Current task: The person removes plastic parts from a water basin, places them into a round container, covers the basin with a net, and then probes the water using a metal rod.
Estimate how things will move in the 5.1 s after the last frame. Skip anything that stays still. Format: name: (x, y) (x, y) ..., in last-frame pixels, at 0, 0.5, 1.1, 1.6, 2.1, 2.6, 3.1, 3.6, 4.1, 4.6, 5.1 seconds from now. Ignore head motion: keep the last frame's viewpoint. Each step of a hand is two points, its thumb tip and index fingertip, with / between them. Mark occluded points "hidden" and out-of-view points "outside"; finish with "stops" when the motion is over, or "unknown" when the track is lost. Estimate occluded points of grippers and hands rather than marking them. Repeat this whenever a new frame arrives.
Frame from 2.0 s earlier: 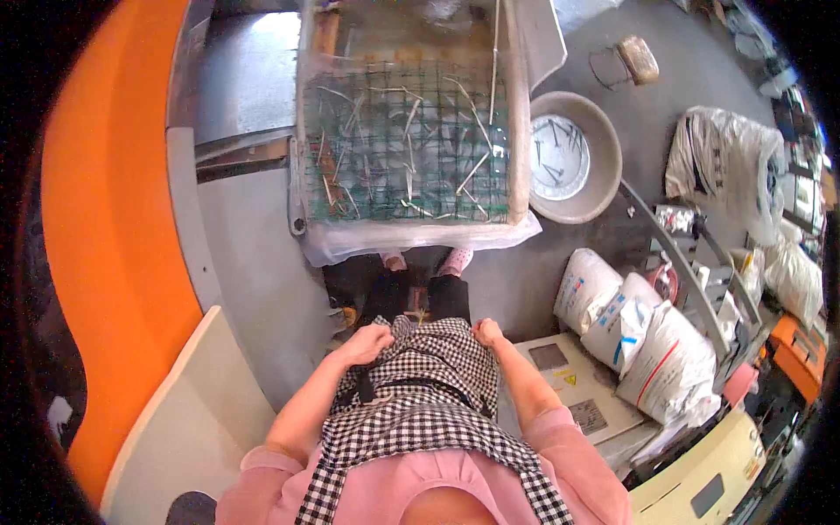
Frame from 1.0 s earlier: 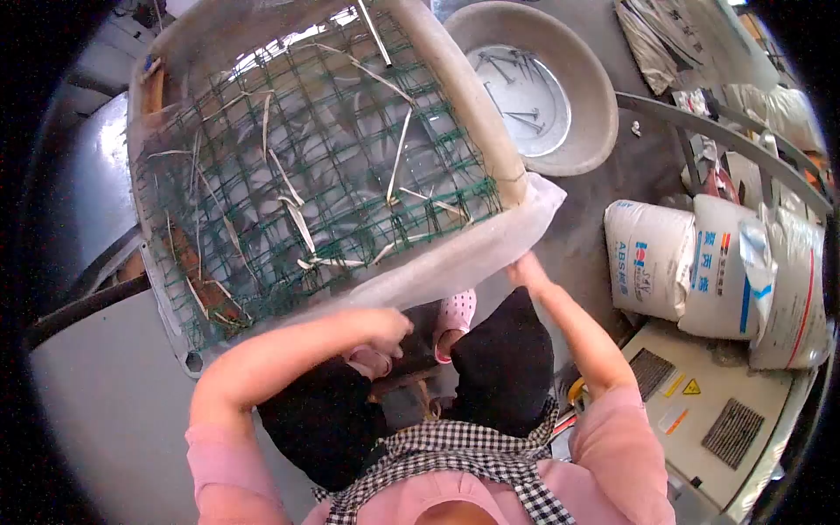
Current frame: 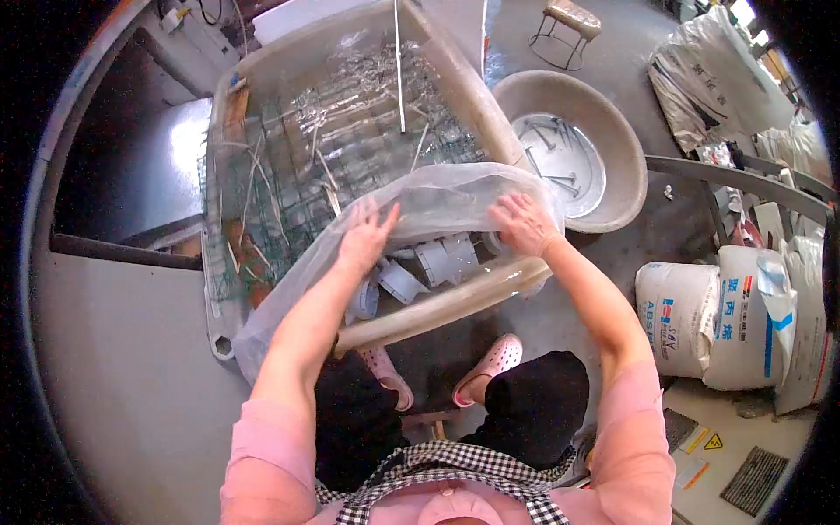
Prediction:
white mesh net: (427, 197) (418, 199) (391, 255) stops
gray plastic jug top with handle: hidden hidden (477, 244) (419, 218) (404, 180) (460, 211) (489, 198) (493, 194) (481, 117) (519, 140) (609, 99)
gray plastic jug top with handle: hidden hidden hidden hidden hidden hidden (472, 261) (465, 253) (446, 233) (460, 209) (570, 119)
gray plastic jug top with handle: hidden hidden hidden hidden hidden hidden hidden hidden (491, 239) (495, 202) (576, 161)
left hand: (377, 233)/(391, 205) (348, 231)/(364, 203) (486, 260)/(469, 219) (404, 210)/(406, 192) (379, 182)/(389, 176) (432, 236)/(428, 185) (450, 273)/(433, 230) (449, 269)/(447, 258) (459, 201)/(454, 196) (442, 274)/(456, 255) (453, 261)/(439, 235)
right hand: (508, 228)/(493, 201) (497, 242)/(502, 223) (471, 232)/(475, 241) (485, 217)/(483, 216) (478, 226)/(487, 206) (489, 210)/(482, 213) (513, 185)/(506, 193) (520, 153)/(510, 157) (475, 200)/(464, 175) (512, 168)/(517, 156) (600, 133)/(596, 138)

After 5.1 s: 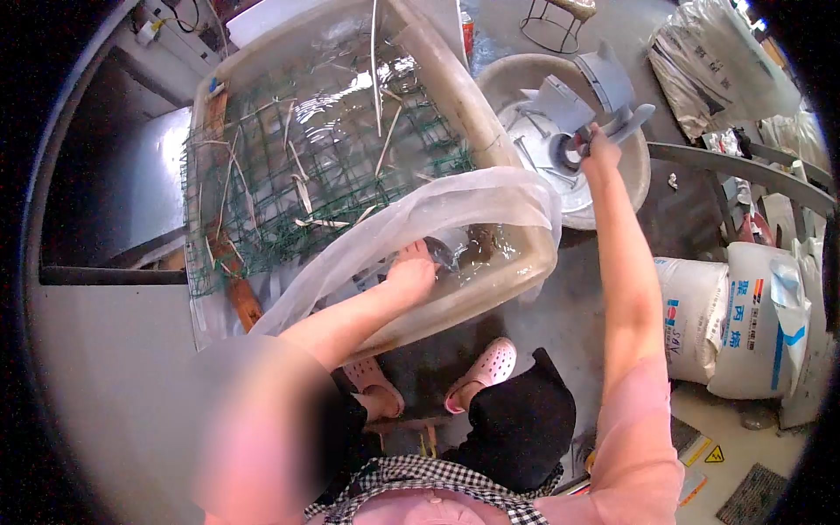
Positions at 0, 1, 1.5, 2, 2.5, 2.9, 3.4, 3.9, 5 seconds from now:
gray plastic jug top with handle: (604, 81) (583, 132) stops
gray plastic jug top with handle: (562, 105) (528, 124) (528, 124) (528, 124) (528, 124) (528, 124) (528, 124) (528, 124) hidden
gray plastic jug top with handle: (570, 151) (568, 182) stops
gray plastic jug top with spout: hidden (440, 258) (439, 264) (462, 229) (416, 238) (405, 223) (380, 189) (443, 174) (531, 96)
gray plastic jug top with handle: hidden hidden hidden hidden hidden hidden (457, 241) (478, 245) (551, 126)
left hand: (433, 267)/(417, 239) (420, 269)/(415, 234) (386, 279)/(393, 261) (413, 263)/(400, 222) (343, 253)/(341, 236) (344, 250)/(340, 237) (345, 231)/(342, 219) (412, 215)/(411, 192) (515, 122)/(498, 104)
right hand: (594, 119)/(591, 126) (467, 239)/(472, 227) (480, 244)/(472, 220) (470, 259)/(452, 231) (489, 254)/(484, 234) (463, 200)/(471, 184) (486, 251)/(470, 221) (489, 227)/(477, 207) (408, 266)/(429, 223)

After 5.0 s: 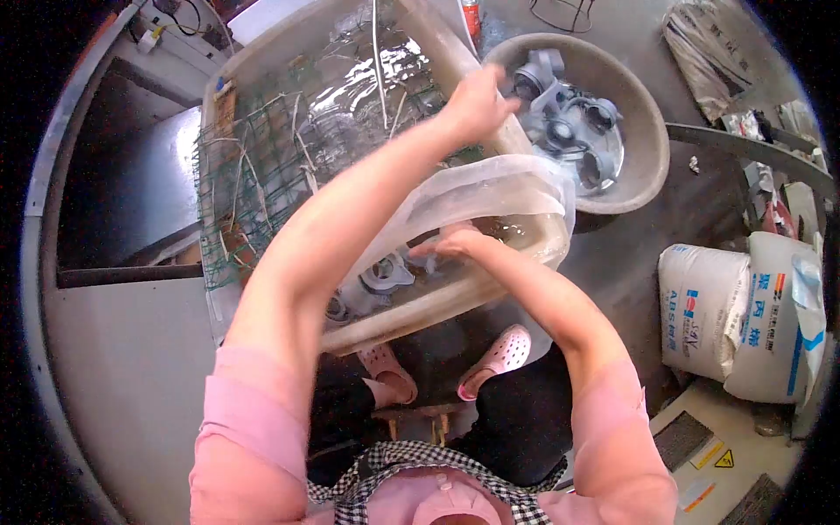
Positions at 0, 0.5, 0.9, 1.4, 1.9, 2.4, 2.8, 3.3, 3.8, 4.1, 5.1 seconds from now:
gray plastic jug top with spout: (537, 75) (523, 92) (523, 92) (523, 92) hidden hidden hidden hidden hidden hidden hidden
gray plastic jug top with handle: hidden (415, 253) (421, 240) (405, 268) (432, 279) (444, 204) (521, 129) (514, 88) hidden hidden hidden
gray plastic jug top with handle: hidden hidden hidden (434, 259) (416, 226) (436, 144) (558, 85) (575, 84) hidden hidden hidden
gray plastic jug top with handle: hidden hidden hidden hidden hidden hidden hidden hidden (383, 275) (379, 286) (389, 242)
left hand: (515, 102)/(497, 84) (377, 280)/(382, 245) (409, 255)/(401, 246) (404, 242)/(400, 230) (348, 236)/(366, 207) (379, 307)/(375, 274) (394, 289)/(384, 254) (379, 301)/(377, 283) (392, 298)/(390, 283) (359, 302)/(360, 279) (358, 282)/(338, 229)
right hand: (414, 254)/(436, 209) (431, 246)/(440, 225) (425, 239)/(421, 215) (399, 229)/(423, 231) (423, 248)/(432, 230) (475, 166)/(484, 165) (583, 102)/(573, 98) (544, 93)/(551, 88) (389, 301)/(400, 280) (405, 307)/(406, 295) (418, 265)/(420, 259)

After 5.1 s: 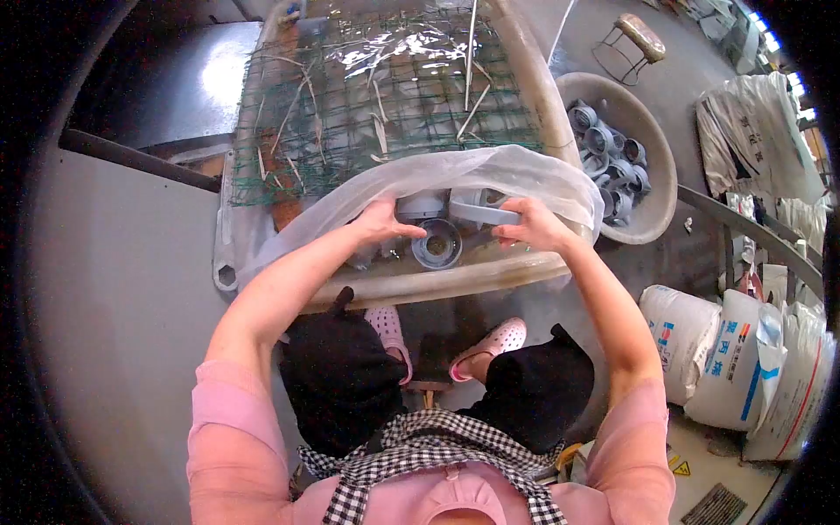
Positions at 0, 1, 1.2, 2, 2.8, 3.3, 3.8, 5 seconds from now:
gray plastic jug top with handle: (475, 206) (550, 135) (537, 138) (609, 119) hidden hidden hidden hidden
gray plastic jug top with spout: (420, 206) (488, 135) (483, 116) (589, 82) hidden hidden hidden hidden
gray plastic jug top with handle: (437, 244) (440, 220) (448, 209) (570, 94) hidden hidden hidden hidden
gray plastic jug top with handle: hidden hidden hidden hidden (327, 254) (330, 243) (388, 251) (432, 224)
gray plastic jug top with spout: hidden hidden hidden hidden (348, 247) (362, 229) (376, 211) (438, 166)
left hand: (421, 236)/(409, 181) (426, 241)/(427, 219) (430, 229)/(427, 205) (574, 115)/(548, 96) (313, 243)/(308, 210) (303, 249)/(305, 225) (311, 226)/(308, 208) (322, 238)/(298, 234)
right hand: (498, 233)/(498, 229) (576, 182)/(569, 175) (552, 175)/(547, 171) (632, 131)/(626, 132) (363, 247)/(340, 230) (357, 245)/(352, 240) (408, 240)/(414, 222) (484, 225)/(478, 196)

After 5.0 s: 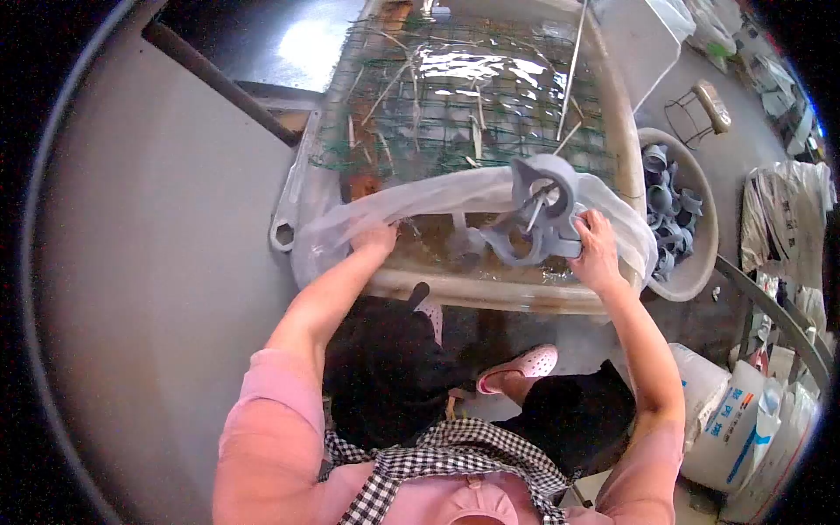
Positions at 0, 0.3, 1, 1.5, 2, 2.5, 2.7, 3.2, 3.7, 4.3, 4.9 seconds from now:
gray plastic jug top with handle: (518, 239) (556, 219) (615, 151) (665, 194) hidden hidden hidden hidden hidden hidden hidden
gray plastic jug top with spout: (543, 188) (559, 168) (664, 134) (688, 179) hidden hidden hidden hidden hidden hidden hidden
gray plastic jug top with spout: hidden hidden (399, 242) (398, 252) (430, 250) (471, 251) (498, 257) (533, 270) (586, 225) (710, 146) hidden
gray plastic jug top with handle: hidden hidden hidden hidden hidden (485, 223) (507, 218) (513, 185) (585, 195) (578, 232) (578, 232)
left hand: (396, 223)/(369, 213) (390, 205)/(376, 199) (394, 231)/(397, 225) (386, 238)/(392, 228) (411, 242)/(416, 225) (455, 234)/(453, 221) (488, 238)/(483, 217) (544, 234)/(556, 229) (492, 208)/(500, 190) (390, 219)/(376, 212) (389, 219)/(382, 218)
right hand: (571, 253)/(574, 226) (597, 234)/(600, 217) (641, 188)/(657, 179) (685, 181)/(696, 199) (495, 240)/(510, 219) (519, 266)/(506, 226) (541, 255)/(534, 231) (564, 251)/(559, 220) (614, 229)/(615, 216) (711, 170)/(703, 170) (425, 250)/(424, 238)

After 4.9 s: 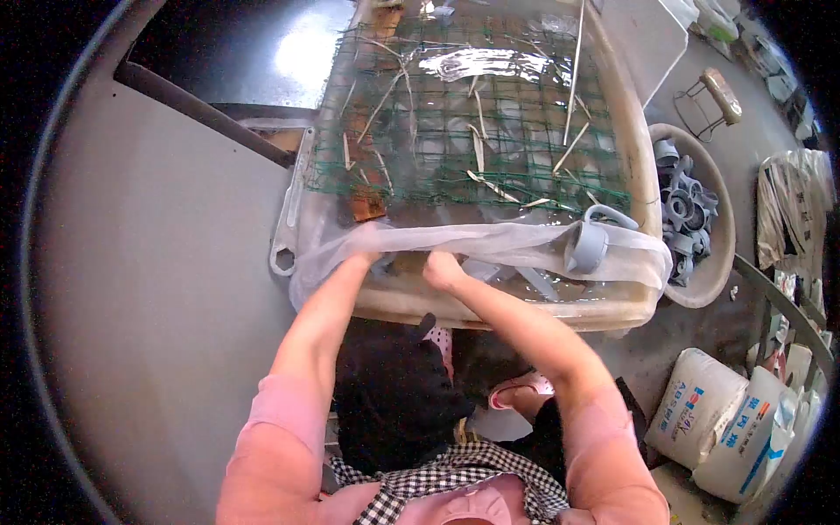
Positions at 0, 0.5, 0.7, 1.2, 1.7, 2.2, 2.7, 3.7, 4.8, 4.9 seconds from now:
gray plastic jug top with handle: (589, 244) (589, 244) (589, 244) (589, 244) (597, 224) (590, 241) (502, 228) hidden hidden hidden
gray plastic jug top with spout: hidden hidden hidden hidden (454, 262) (533, 280) (530, 149) hidden hidden hidden
gray plastic jug top with handle: hidden hidden hidden hidden (490, 266) (490, 266) (490, 266) (500, 256) (474, 272) (478, 270)
gray plastic jug top with handle: hidden hidden hidden hidden hidden hidden hidden (603, 278) (572, 280) (577, 281)
left hand: (391, 238)/(385, 237) (392, 229)/(386, 226) (414, 225)/(415, 229) (422, 252)/(422, 239) (416, 252)/(433, 235) (508, 233)/(537, 174) (495, 171)/(492, 160) (530, 285)/(537, 247) (550, 265)/(552, 240) (554, 264)/(560, 236)
right hand: (428, 270)/(427, 257) (446, 214)/(461, 203) (431, 229)/(439, 211) (503, 279)/(502, 274) (616, 233)/(626, 208) (624, 246)/(592, 211) (614, 269)/(614, 269) (542, 277)/(546, 255) (609, 280)/(612, 264) (608, 281)/(615, 263)

